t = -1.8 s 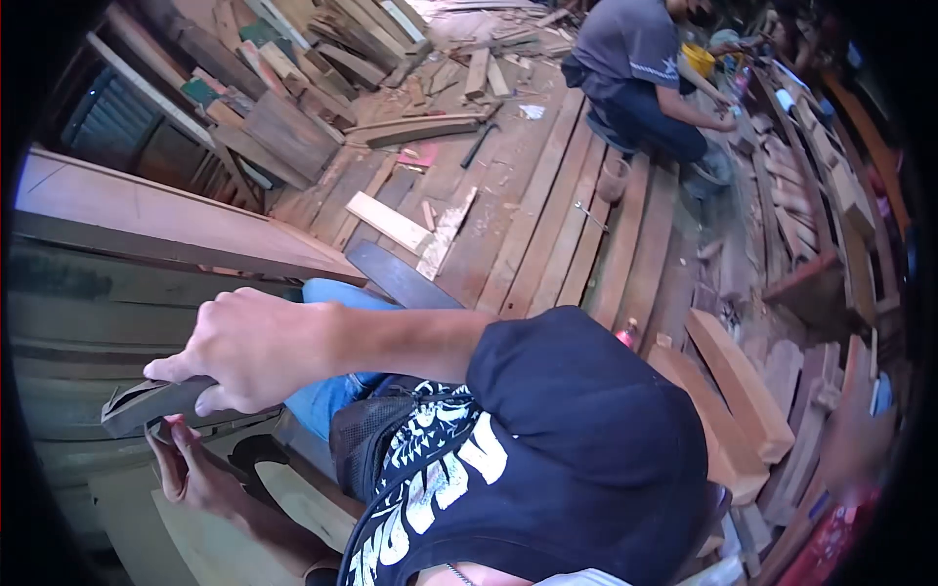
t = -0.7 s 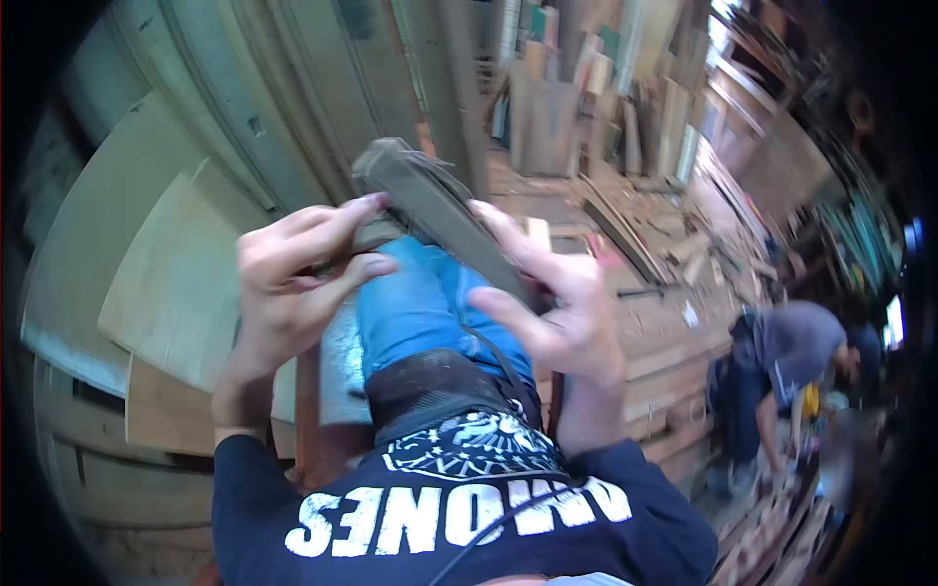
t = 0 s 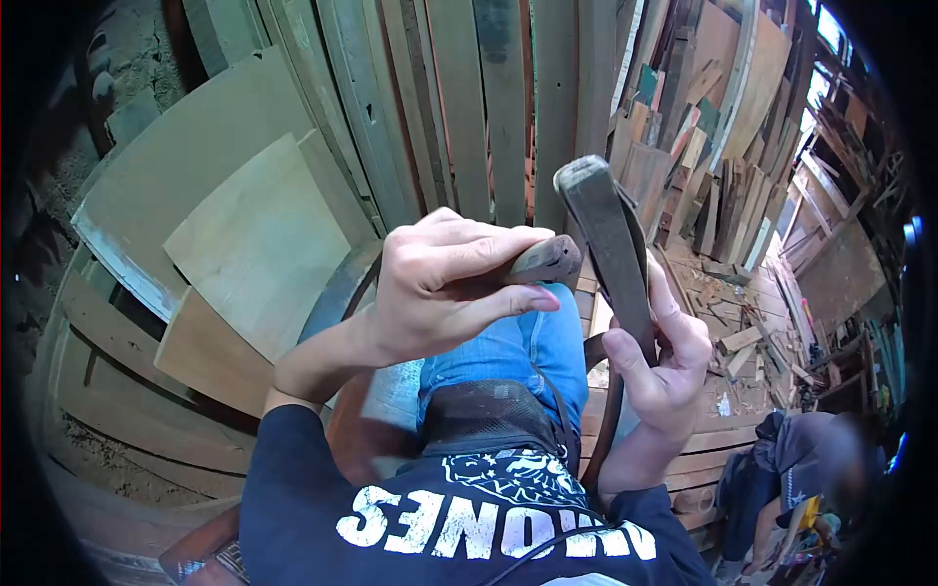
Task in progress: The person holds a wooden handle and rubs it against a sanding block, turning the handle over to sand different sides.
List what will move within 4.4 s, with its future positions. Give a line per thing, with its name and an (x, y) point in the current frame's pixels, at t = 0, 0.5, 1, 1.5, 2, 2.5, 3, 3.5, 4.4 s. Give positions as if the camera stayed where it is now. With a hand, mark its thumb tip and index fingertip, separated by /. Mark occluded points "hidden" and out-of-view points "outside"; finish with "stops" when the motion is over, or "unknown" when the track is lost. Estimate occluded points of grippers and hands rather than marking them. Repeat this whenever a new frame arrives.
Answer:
sandpaper-wrapped sanding block: (617, 261) (594, 253) (598, 273) (609, 277) (599, 270) (588, 263) (592, 266) (594, 259) (594, 257)
short wooden handle: (506, 271) (504, 263) (508, 287) (528, 289) (523, 285) (517, 262) (520, 262) (522, 255) (527, 257)
left hand: (528, 302)/(547, 239) (532, 297)/(545, 221) (535, 320)/(550, 243) (545, 314)/(578, 253) (540, 311)/(574, 250) (531, 282)/(555, 224) (530, 277)/(563, 223) (534, 275)/(562, 216) (537, 276)/(571, 213)
right hand: (597, 334)/(635, 250) (589, 316)/(621, 236) (596, 340)/(624, 258) (601, 343)/(638, 262) (599, 337)/(629, 256) (585, 337)/(618, 251) (589, 340)/(625, 251) stops

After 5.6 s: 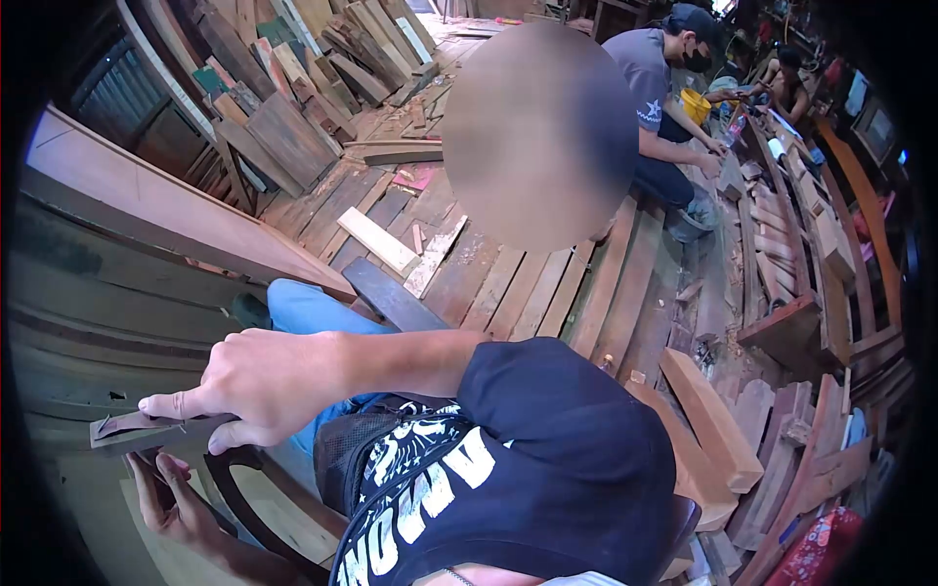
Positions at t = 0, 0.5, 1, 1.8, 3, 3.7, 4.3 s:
sandpaper-wrapped sanding block: (164, 428) (167, 413) (166, 481) (179, 478) (179, 453) (155, 464) (167, 458)
short wooden handle: (158, 486) (165, 478) (160, 531) (167, 530) (161, 507) stops
left hand: (158, 457)/(126, 438) (161, 451)/(140, 427) (162, 503)/(139, 482) (173, 504)/(142, 480) (168, 486)/(140, 466) (168, 486)/(130, 468) (164, 483)/(133, 454)
right hand: (229, 454)/(154, 399) (227, 437)/(153, 394) (235, 502)/(155, 464) (254, 491)/(160, 453) (240, 464)/(169, 436) (222, 466)/(133, 437) (231, 471)/(153, 437)

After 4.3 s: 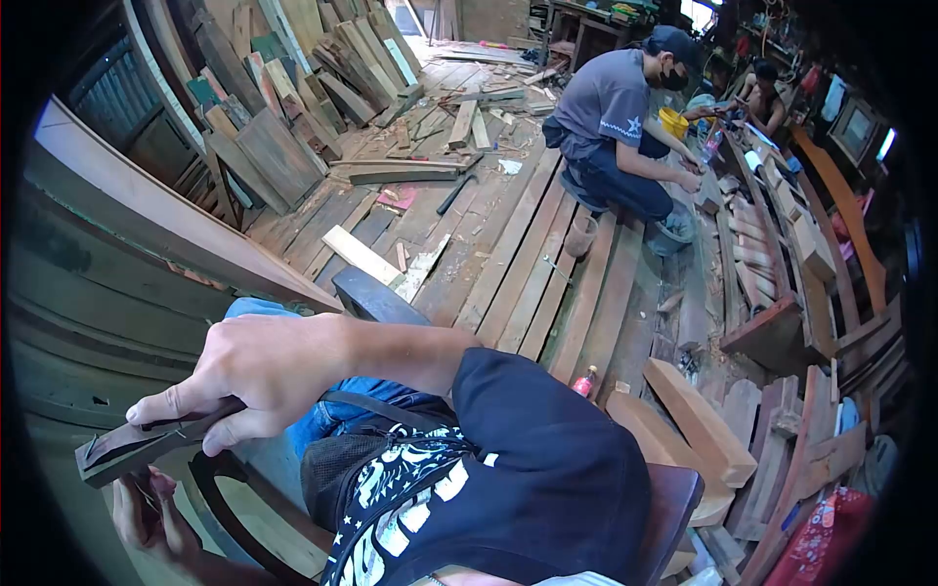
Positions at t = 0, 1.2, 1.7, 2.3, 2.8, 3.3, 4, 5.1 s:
sandpaper-wrapped sanding block: (158, 438) (155, 436) (149, 388) (146, 378) (143, 394) (139, 394) (128, 383) (138, 390)
short wooden handle: (148, 507) (151, 501) (139, 476) (132, 491) (125, 491) (124, 475) stops
left hand: (150, 478)/(119, 444) (161, 477)/(123, 454) (163, 480)/(117, 448) (153, 477)/(102, 448) (145, 477)/(100, 454) (151, 464)/(95, 435) (142, 460)/(96, 426) (152, 449)/(105, 420)
right hand: (226, 456)/(145, 414) (225, 453)/(140, 410) (208, 426)/(137, 376) (203, 422)/(137, 366) (205, 428)/(130, 374) (197, 429)/(129, 369) (181, 426)/(124, 364) (192, 438)/(139, 366)

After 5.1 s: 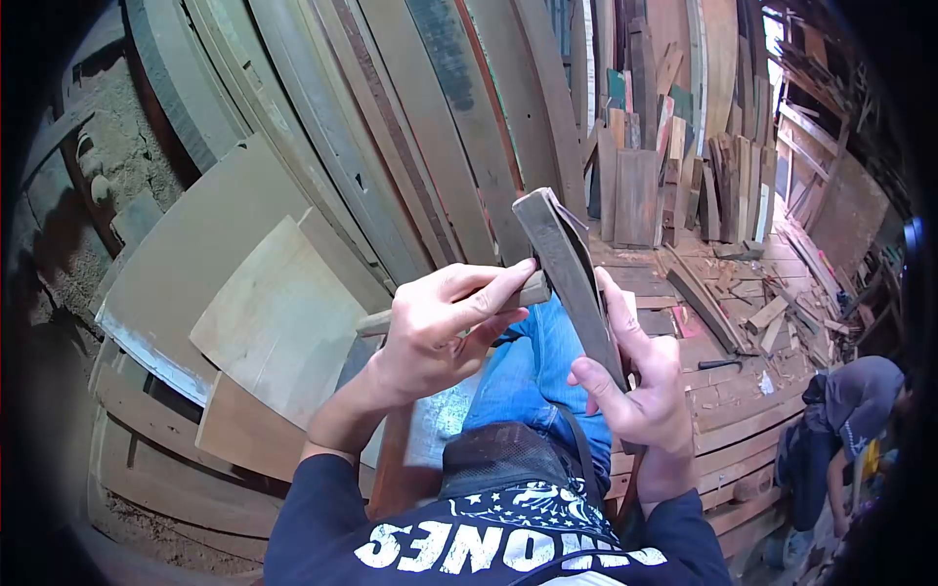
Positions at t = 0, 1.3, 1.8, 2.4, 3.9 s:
sandpaper-wrapped sanding block: (575, 286) (569, 287) (566, 286) (568, 288) (598, 304)
short wooden handle: (469, 305) (461, 300) (461, 298) (462, 300) (485, 294)
left hand: (506, 316)/(539, 266) (504, 309)/(529, 260) (505, 306)/(525, 256) (497, 312)/(530, 259) (496, 287)/(506, 282)
right hand: (577, 366)/(598, 278) (575, 367)/(592, 282) (576, 365)/(594, 277) (577, 368)/(593, 279) (595, 382)/(616, 283)

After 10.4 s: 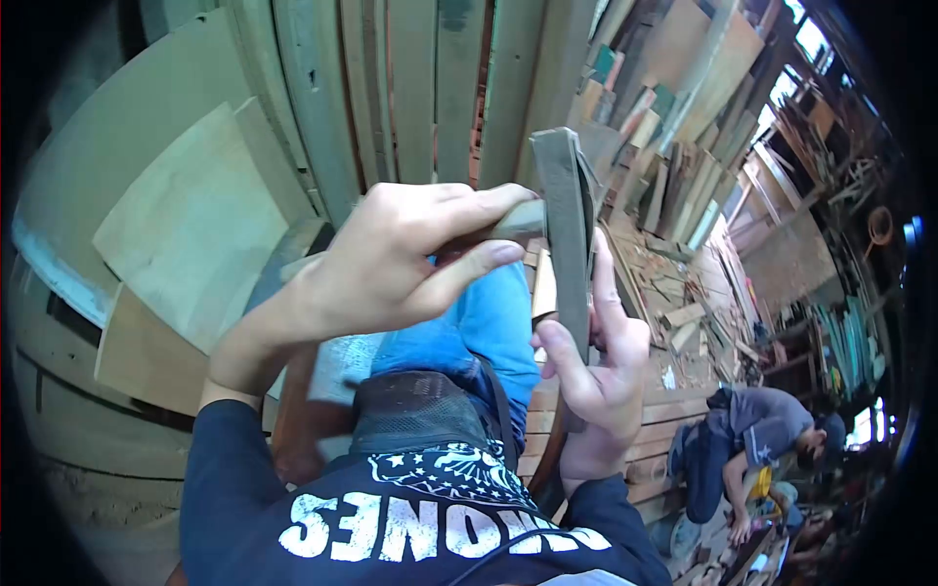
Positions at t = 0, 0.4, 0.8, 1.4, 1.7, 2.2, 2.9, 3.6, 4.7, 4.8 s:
sandpaper-wrapped sanding block: (569, 242) (583, 247) (575, 246) (578, 257) (582, 257) (582, 253) (582, 253) (582, 251) (630, 315) (625, 314)
short wooden handle: (481, 234) (477, 239) (472, 240) (480, 256) (491, 267) (492, 258) (493, 262) (492, 255) (457, 273) (454, 273)
left hand: (501, 256)/(528, 191) (506, 273)/(549, 199) (509, 272)/(541, 197) (514, 292)/(536, 218) (511, 292)/(556, 222) (513, 285)/(556, 212) (514, 285)/(550, 212) (513, 284)/(553, 213) (476, 288)/(491, 232) (474, 283)/(486, 229)
right hand: (542, 326)/(589, 240) (551, 336)/(605, 245) (549, 344)/(598, 252) (561, 351)/(607, 255) (563, 348)/(612, 253) (560, 347)/(610, 251) (563, 345)/(611, 248) (566, 342)/(615, 246) (584, 385)/(659, 283) (583, 383)/(652, 279)

